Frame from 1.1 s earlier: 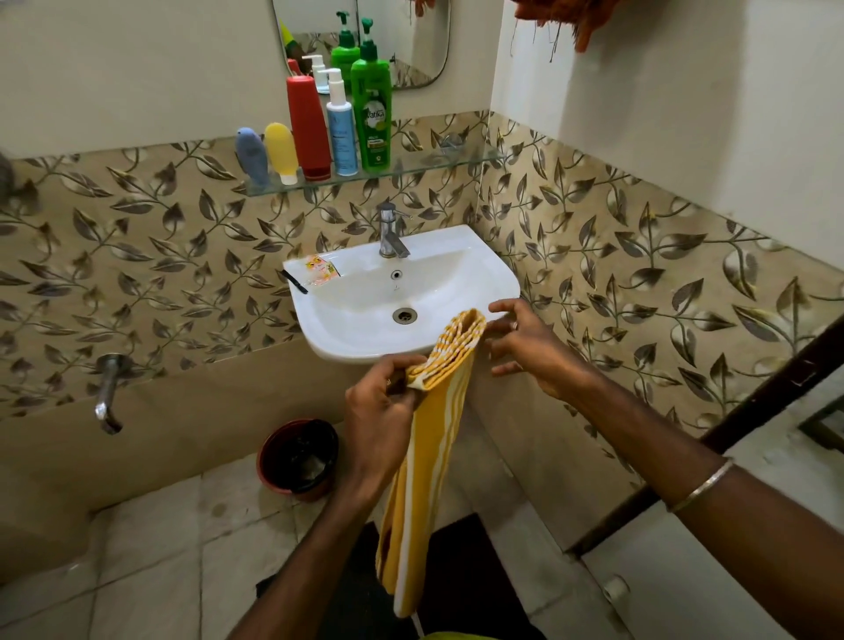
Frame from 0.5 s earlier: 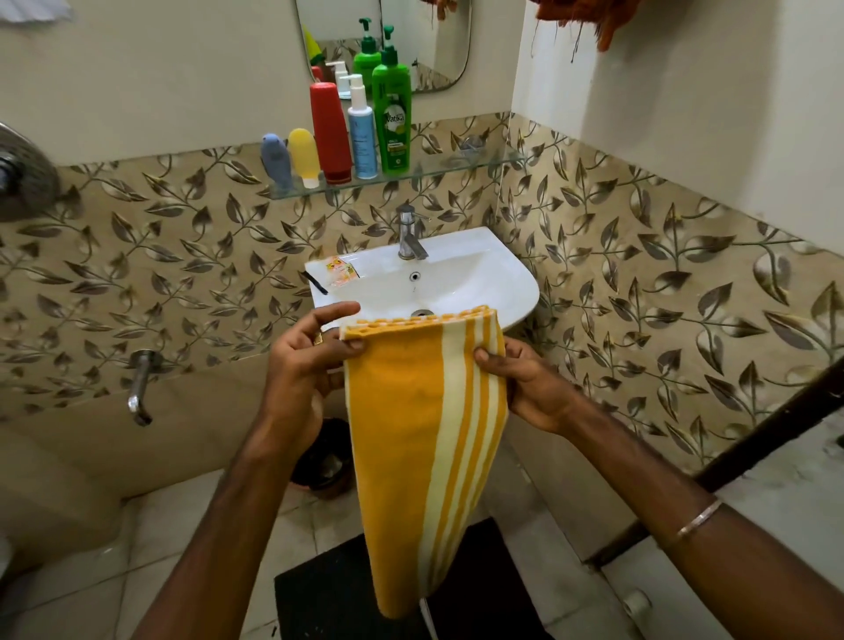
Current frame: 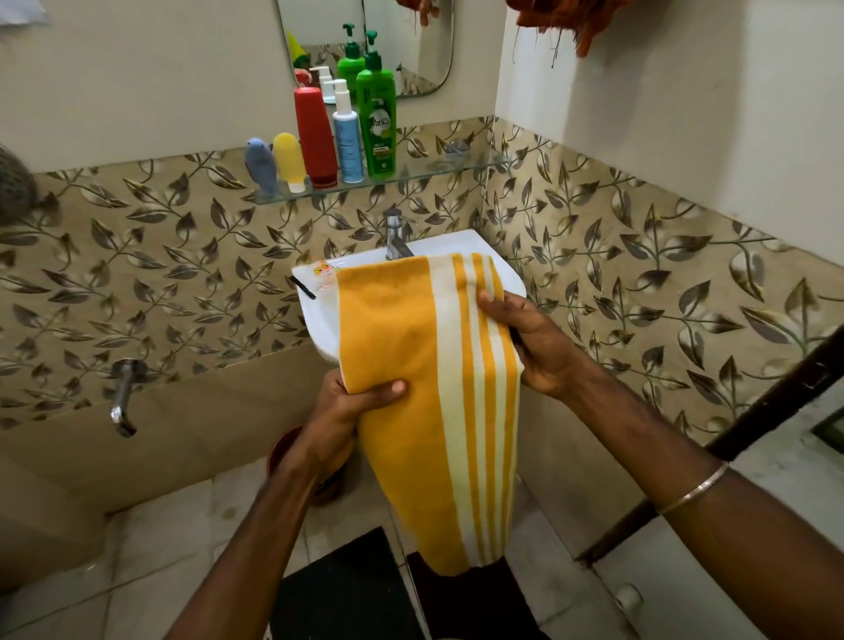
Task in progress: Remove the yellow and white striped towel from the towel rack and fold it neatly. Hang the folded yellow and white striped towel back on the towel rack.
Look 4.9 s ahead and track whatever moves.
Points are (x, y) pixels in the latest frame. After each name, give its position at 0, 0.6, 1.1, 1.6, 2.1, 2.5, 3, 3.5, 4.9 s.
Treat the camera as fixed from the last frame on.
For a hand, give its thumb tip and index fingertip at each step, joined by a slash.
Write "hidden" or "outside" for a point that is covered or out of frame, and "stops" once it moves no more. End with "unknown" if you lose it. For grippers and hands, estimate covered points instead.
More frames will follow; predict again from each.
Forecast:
yellow and white striped towel: (433, 402) (392, 445) (430, 423) (396, 412) (431, 395) (486, 344) (605, 179) outside outside
left hand: (409, 388)/(403, 344) (362, 321)/(369, 316) (381, 416)/(388, 369) (373, 336)/(392, 309) (387, 351)/(378, 323) (462, 276)/(459, 217) (584, 55)/(576, 19) outside outside
right hand: (486, 299)/(455, 298) (453, 388)/(432, 380) (503, 302)/(494, 319) (493, 355)/(453, 351) (482, 331)/(471, 311) (558, 282)/(573, 220) (730, 63)/(740, 37) outside outside

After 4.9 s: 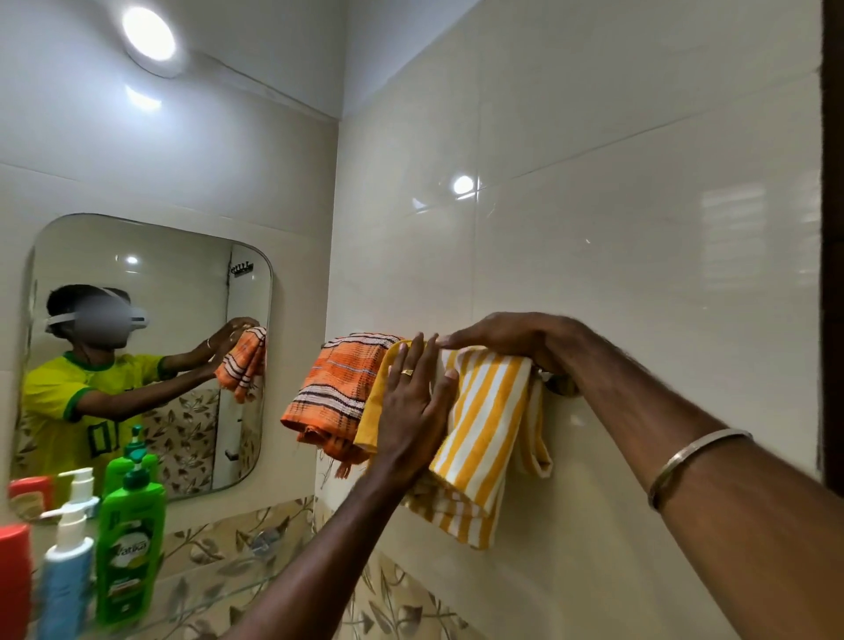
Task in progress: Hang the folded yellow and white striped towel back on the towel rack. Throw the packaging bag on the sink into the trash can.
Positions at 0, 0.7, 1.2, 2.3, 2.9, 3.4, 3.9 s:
yellow and white striped towel: (464, 429) (448, 435) (358, 437) hidden hidden hidden hidden
left hand: (447, 371)/(433, 332) (382, 401)/(357, 353) (46, 547)/(29, 505) outside outside outside outside
right hand: (439, 346)/(456, 351) (390, 333)/(400, 330) (111, 526)/(122, 525) outside outside outside outside

